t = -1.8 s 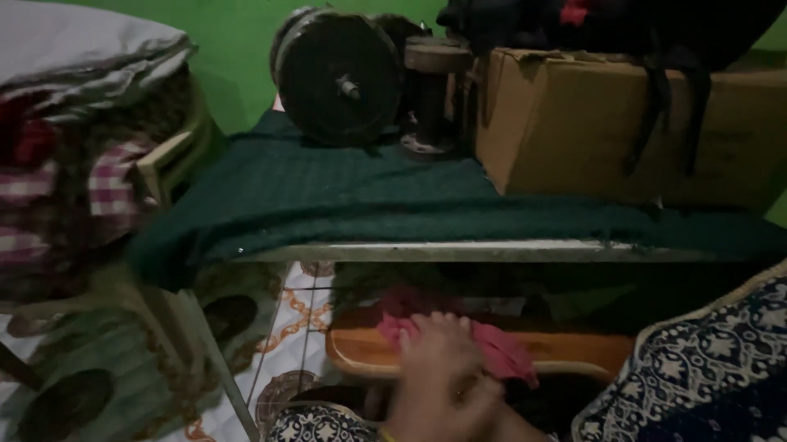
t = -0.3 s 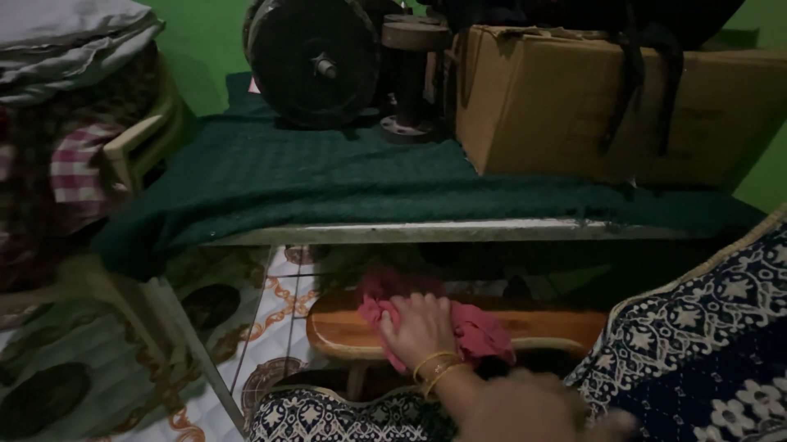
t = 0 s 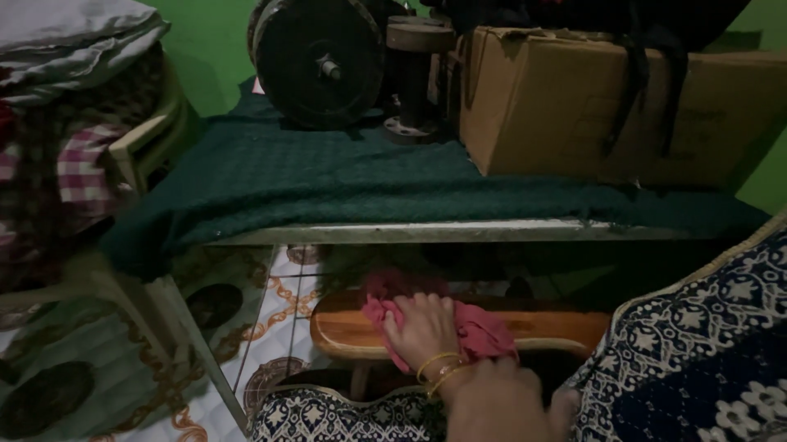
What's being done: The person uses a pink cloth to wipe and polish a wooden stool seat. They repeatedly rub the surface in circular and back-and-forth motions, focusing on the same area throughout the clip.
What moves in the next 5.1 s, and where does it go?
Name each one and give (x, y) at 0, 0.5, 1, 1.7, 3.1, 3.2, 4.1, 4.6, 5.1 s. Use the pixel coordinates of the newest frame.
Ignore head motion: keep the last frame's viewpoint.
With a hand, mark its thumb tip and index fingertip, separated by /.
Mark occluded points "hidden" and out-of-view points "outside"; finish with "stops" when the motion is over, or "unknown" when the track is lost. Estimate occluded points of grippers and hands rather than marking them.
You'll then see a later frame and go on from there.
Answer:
pink cloth: (460, 324) (460, 325) (463, 326) (459, 323) (419, 323) (416, 317) (521, 324) (577, 341) (613, 338)
left hand: (577, 407)/(519, 395) (544, 431)/(503, 427) (515, 429)/(488, 387) (358, 318)/(338, 307) (350, 316)/(342, 299) (348, 318)/(346, 303) (382, 315)/(345, 307) (482, 370)/(451, 313) (484, 369)/(452, 318)
right hand: (389, 315)/(397, 305) (390, 317)/(398, 304) (390, 317)/(398, 308) (388, 319)/(397, 307) (362, 353)/(354, 305) (358, 349)/(350, 305) (444, 316)/(470, 318) (530, 334)/(532, 326) (600, 330)/(605, 332)

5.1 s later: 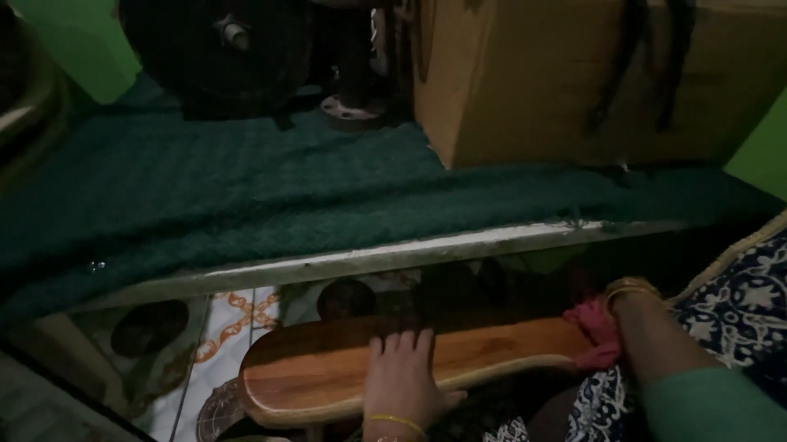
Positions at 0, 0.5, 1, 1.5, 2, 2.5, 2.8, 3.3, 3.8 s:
pink cloth: (595, 329) (605, 344) (556, 345) (474, 345) (449, 332) (469, 356) (437, 357) (360, 361) (329, 392)
left hand: (462, 400)/(423, 334) (472, 400)/(434, 328) (478, 402)/(440, 328) (403, 293)/(414, 295) (392, 287)/(415, 292) (469, 344)/(427, 310) (450, 347)/(433, 337) (389, 351)/(365, 330) (362, 367)/(325, 344)
right hand: (583, 321)/(586, 321) (598, 313)/(602, 305) (533, 364)/(538, 350) (483, 367)/(485, 335) (415, 367)/(426, 339) (502, 313)/(511, 322) (503, 317)/(515, 333) stops

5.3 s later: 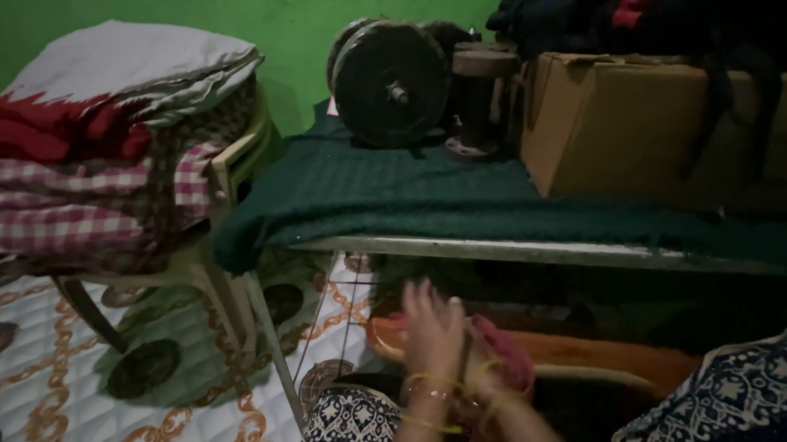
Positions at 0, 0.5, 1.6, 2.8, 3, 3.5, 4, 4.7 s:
pink cloth: (494, 351) (493, 354) (502, 353) (502, 352) (497, 354) (486, 350) (619, 376) (623, 389)
left hand: (461, 301)/(437, 280) (427, 294)/(404, 278) (434, 308)/(407, 318) (414, 311)/(395, 303) (400, 310)/(395, 306) (426, 317)/(400, 304) (457, 324)/(435, 318) (499, 334)/(460, 323)
right hand: (438, 329)/(439, 305) (406, 335)/(408, 327) (432, 321)/(444, 327) (440, 328)/(449, 319) (429, 322)/(435, 330) (419, 326)/(423, 331) (606, 324)/(620, 345) (615, 329)/(626, 351)

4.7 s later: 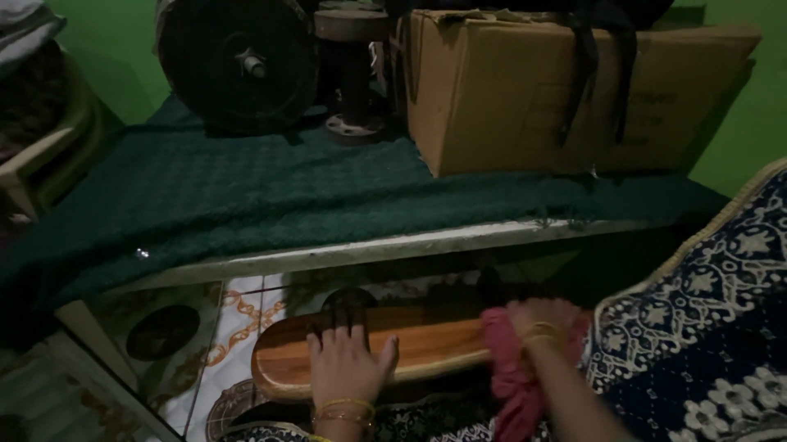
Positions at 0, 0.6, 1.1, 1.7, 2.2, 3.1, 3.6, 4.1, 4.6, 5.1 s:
pink cloth: (519, 359) (512, 358) (422, 356) (451, 352) (385, 375) (350, 373) (343, 385) (348, 380) (355, 367) (352, 377)
left hand: (392, 338)/(353, 333) (392, 342)/(354, 343) (408, 353)/(360, 316) (468, 363)/(445, 320) (362, 344)/(333, 333) (336, 362)/(302, 346) (335, 392)/(299, 360) (345, 355)/(308, 335) (351, 342)/(323, 339) (368, 366)/(340, 333)
right hand: (507, 303)/(519, 320) (505, 313)/(516, 322) (465, 288)/(465, 292) (474, 312)/(491, 326) (482, 314)/(502, 329) stops

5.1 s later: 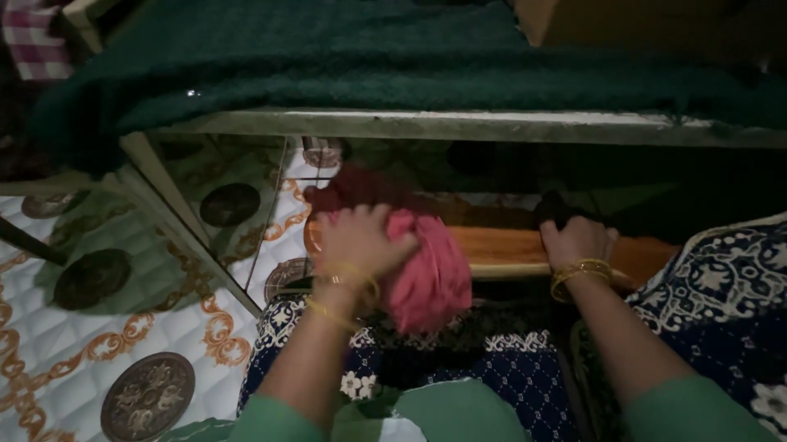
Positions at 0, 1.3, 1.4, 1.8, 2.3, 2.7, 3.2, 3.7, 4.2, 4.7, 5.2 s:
pink cloth: (398, 250) (405, 252) (393, 246) (373, 241) (478, 253) (513, 233) (500, 230) (433, 226) (423, 219) (429, 221) (426, 225)
left hand: (417, 242)/(392, 208) (397, 230)/(362, 221) (369, 223)/(337, 227) (349, 246)/(300, 244) (458, 215)/(460, 189) (372, 187)/(351, 182) (360, 203)/(346, 201) (351, 181)/(343, 205) (366, 180)/(348, 203) (368, 183)/(348, 202) (364, 186)/(350, 202)
right hand: (547, 224)/(567, 244) (551, 232)/(570, 253) (550, 232)/(568, 254) (542, 228)/(560, 246) (484, 243)/(468, 229) (461, 218)/(477, 205) (476, 221)/(491, 222) (378, 222)/(388, 202) (369, 230)/(381, 213) (370, 233)/(378, 221) (368, 236)/(374, 214)

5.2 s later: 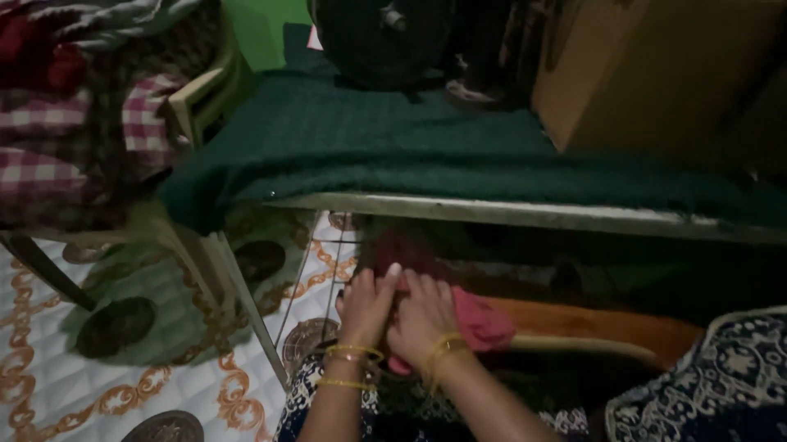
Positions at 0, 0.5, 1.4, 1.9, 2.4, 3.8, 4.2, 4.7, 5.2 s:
pink cloth: (450, 312) (452, 305) (586, 334) (509, 330) (512, 324) (535, 338) (516, 330) (503, 328) (563, 343)
left hand: (396, 273)/(380, 284) (382, 269)/(380, 284) (426, 299)/(386, 283) (415, 293)/(394, 289) (417, 293)/(401, 298) (415, 291)/(400, 296) (417, 290)/(401, 295) stops
right hand: (397, 320)/(403, 298) (396, 312)/(393, 290) (531, 302)/(546, 304) (460, 331)/(466, 300) (457, 307)/(466, 297) (490, 326)/(488, 296) (472, 325)/(475, 297) (459, 307)/(469, 300) (524, 308)/(530, 312)

